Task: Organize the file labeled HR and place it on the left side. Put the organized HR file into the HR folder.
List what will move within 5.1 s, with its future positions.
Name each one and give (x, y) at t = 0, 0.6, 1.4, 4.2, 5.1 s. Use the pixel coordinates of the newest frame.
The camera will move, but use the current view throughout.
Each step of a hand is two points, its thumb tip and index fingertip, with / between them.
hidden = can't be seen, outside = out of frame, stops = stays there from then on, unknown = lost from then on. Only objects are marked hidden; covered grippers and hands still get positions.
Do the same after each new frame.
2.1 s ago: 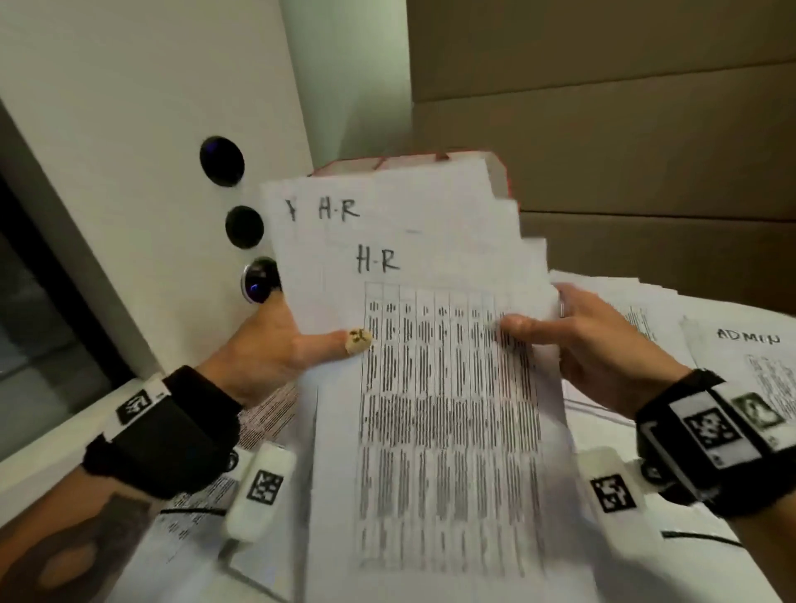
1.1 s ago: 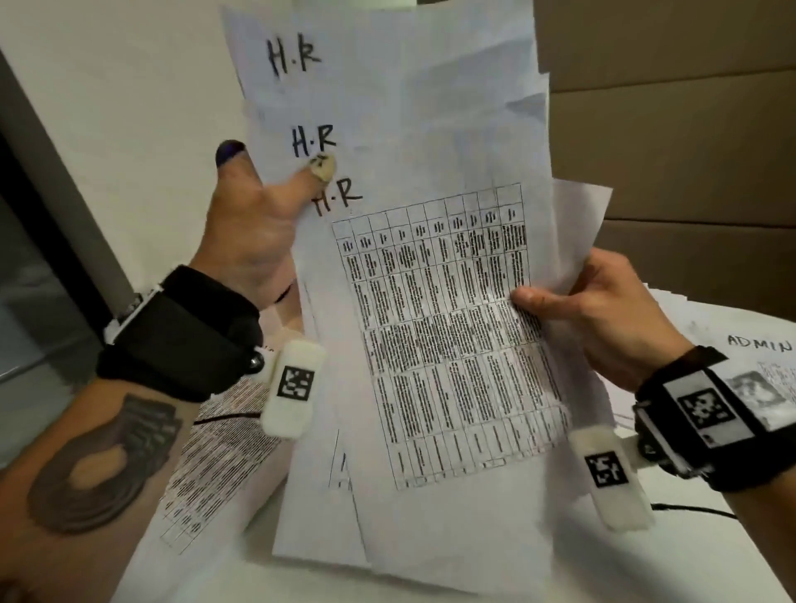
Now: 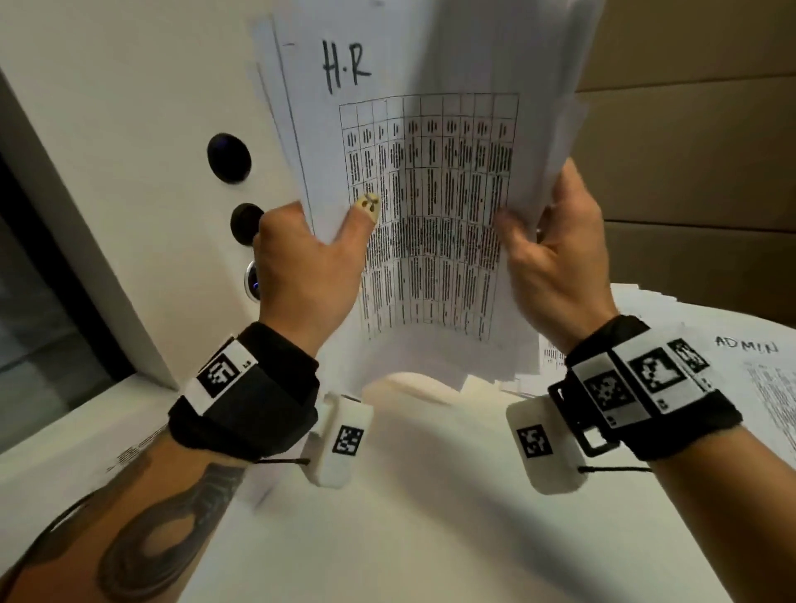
paper stack marked HR: (433, 211) (436, 264) (434, 261) (319, 304) (440, 350)
left hand: (367, 201)/(360, 223) (373, 247)/(355, 221) (390, 278)/(363, 271) (185, 317)/(155, 289) (326, 344)/(316, 307)
right hand: (500, 214)/(510, 165) (495, 239)/(524, 207) (503, 262)/(500, 227) (449, 282)/(451, 254) (561, 367)/(556, 327)

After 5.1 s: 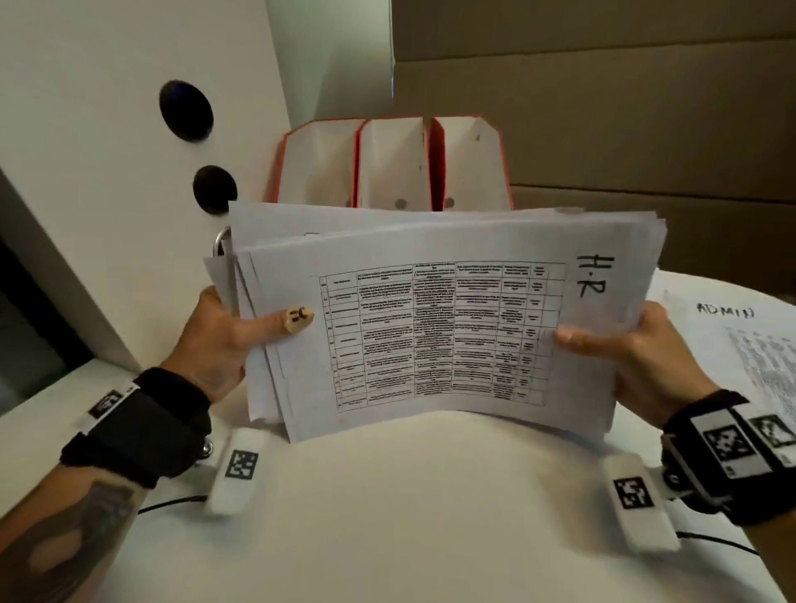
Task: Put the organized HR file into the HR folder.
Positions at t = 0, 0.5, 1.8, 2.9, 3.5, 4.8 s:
paper stack marked HR: (435, 326) (438, 328) (446, 329) (433, 223) (433, 238) (478, 193)
left hand: (311, 322)/(298, 282) (303, 277)/(293, 258) (342, 328)/(342, 281) (378, 208)/(347, 185) (380, 234)/(349, 199) (280, 200)/(286, 181)
right hand: (561, 339)/(555, 298) (566, 339)/(563, 300) (549, 343)/(542, 302) (501, 227)/(513, 182) (489, 235)/(508, 188) (573, 259)/(576, 223)

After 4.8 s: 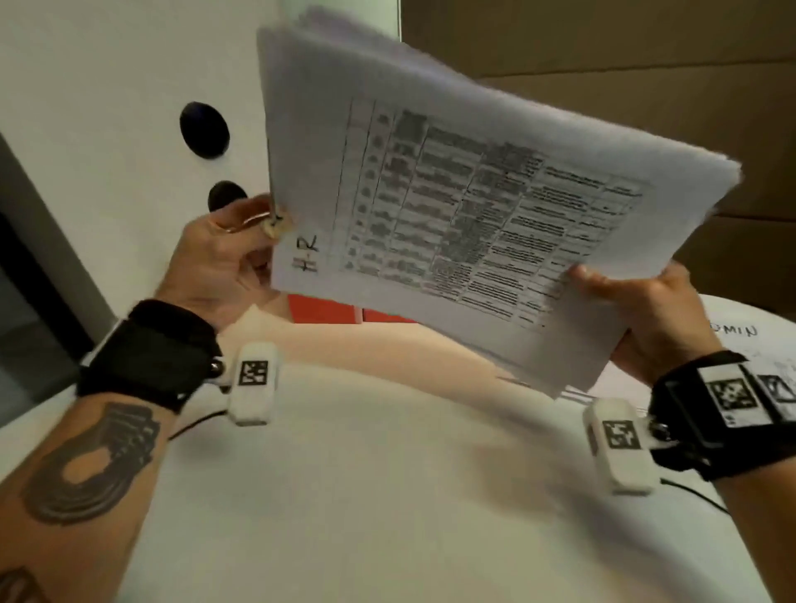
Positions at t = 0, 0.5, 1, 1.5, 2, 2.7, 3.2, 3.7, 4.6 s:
paper stack marked HR: (479, 211) (437, 322) (453, 315) (449, 325) (454, 326) (458, 325) (459, 328) (455, 328) (446, 302)
left hand: (291, 216)/(297, 198) (316, 306)/(321, 278) (335, 292)/(324, 269) (341, 310)/(340, 277) (309, 250)/(320, 254) (337, 237)/(323, 231) (299, 238)/(299, 221) (331, 242)/(285, 214) (352, 285)/(332, 251)
right hand: (571, 276)/(574, 241) (534, 331)/(532, 280) (551, 314)/(548, 275) (533, 333)/(534, 287) (555, 315)/(575, 252) (562, 290)/(596, 228) (575, 293)/(585, 239) (563, 301)/(613, 214) (537, 284)/(562, 247)

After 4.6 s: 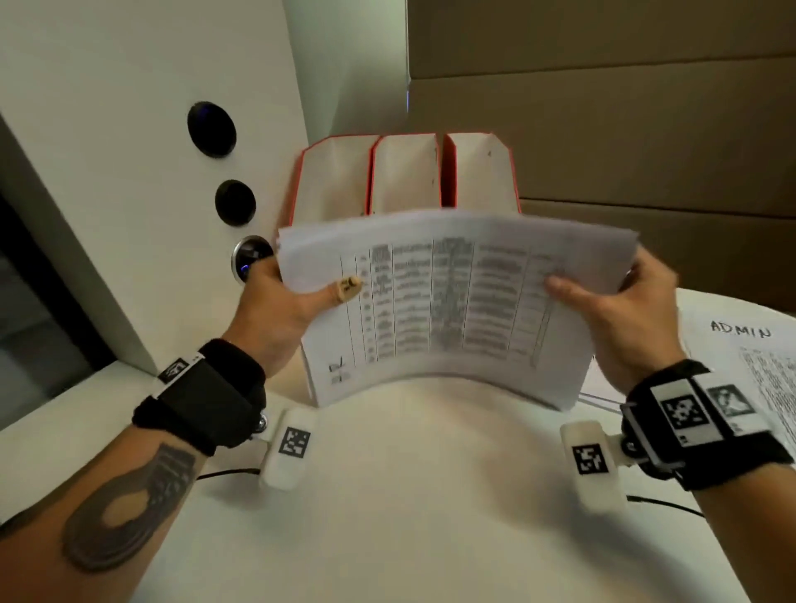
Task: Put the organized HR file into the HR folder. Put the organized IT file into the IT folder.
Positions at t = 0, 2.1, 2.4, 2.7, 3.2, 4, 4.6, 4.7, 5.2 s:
paper stack marked HR: (451, 301) (503, 75) (466, 161) (466, 207) stops
paper stack marked IT: (599, 383) (599, 383) (599, 383) (599, 383) (599, 383) (599, 383) (572, 247) stops
left hand: (356, 283)/(337, 249) (317, 398)/(357, 337) (316, 399)/(355, 338) (314, 399)/(355, 340) (316, 396)/(359, 334) (329, 384)/(369, 351) (315, 396)/(365, 335) stops
right hand: (544, 283)/(569, 246) (581, 66)/outside (503, 156)/(502, 109) (470, 191)/(465, 176) (526, 190)/(510, 188) (585, 294)/(597, 256) (582, 309)/(583, 284) unknown

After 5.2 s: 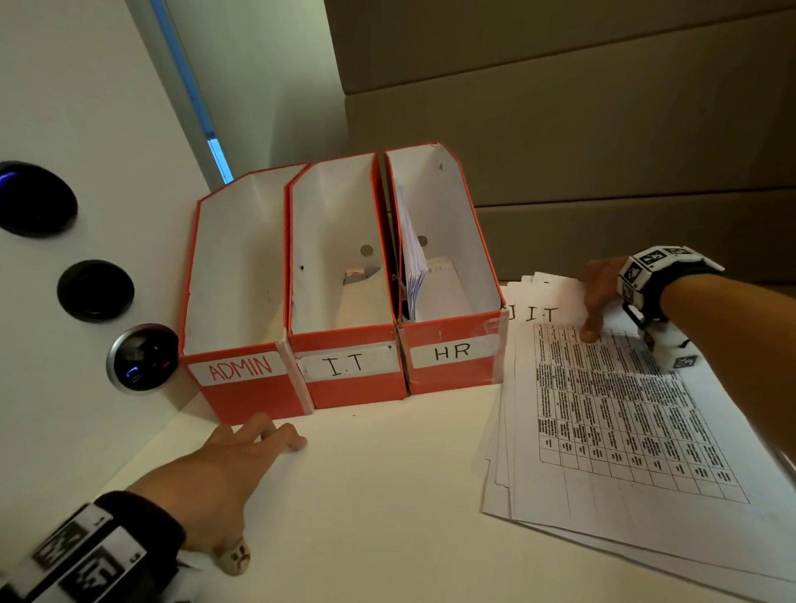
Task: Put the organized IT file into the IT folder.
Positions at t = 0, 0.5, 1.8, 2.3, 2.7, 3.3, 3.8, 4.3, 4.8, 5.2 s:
paper stack marked IT: (618, 408) (628, 447) outside outside outside outside (402, 585) hidden (255, 343) hidden
left hand: (238, 556)/(309, 437) (240, 553)/(303, 441) outside/(250, 410) (234, 415)/(235, 336) (270, 443)/(227, 377) (269, 395)/(226, 332) (276, 454)/(273, 387) (305, 376)/(188, 220) (252, 185)/(187, 187) (188, 234)/(231, 225)
right hand: (590, 351)/(586, 299) (590, 371)/(581, 321) (680, 500)/(633, 438) (676, 361)/(668, 290) (588, 405)/(594, 347) (578, 366)/(587, 310) (607, 430)/(583, 348) (578, 351)/(569, 309) (566, 359)/(618, 282) (546, 341)/(553, 290)

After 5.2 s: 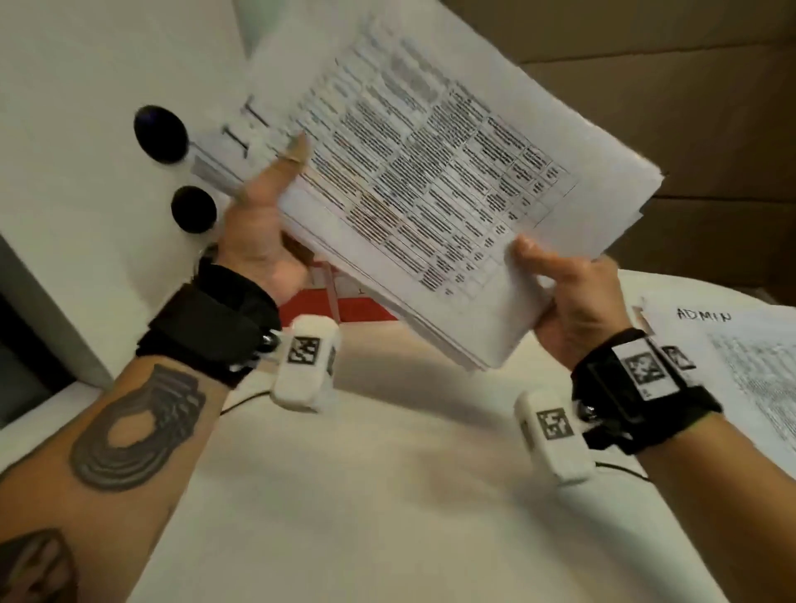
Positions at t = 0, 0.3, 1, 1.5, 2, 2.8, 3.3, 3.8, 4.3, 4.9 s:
paper stack marked IT: (429, 180) (434, 255) (430, 283) (413, 289) (411, 291) (415, 307) (421, 310) (413, 304) (432, 227) (438, 254)
left hand: (319, 156)/(342, 154) (288, 271)/(312, 243) (326, 283)/(332, 265) (337, 295)/(311, 257) (330, 291)/(314, 258) (334, 302)/(325, 275) (334, 293)/(335, 266) (335, 289)/(328, 259) (344, 140)/(260, 66) (409, 252)/(381, 247)
right hand: (509, 249)/(519, 225) (522, 265)/(529, 241) (516, 279)/(518, 259) (508, 309)/(513, 283) (506, 277)/(509, 253) (512, 300)/(509, 278) (509, 302)/(512, 267) (519, 272)/(545, 236) (479, 214)/(501, 211) (474, 266)/(485, 243)

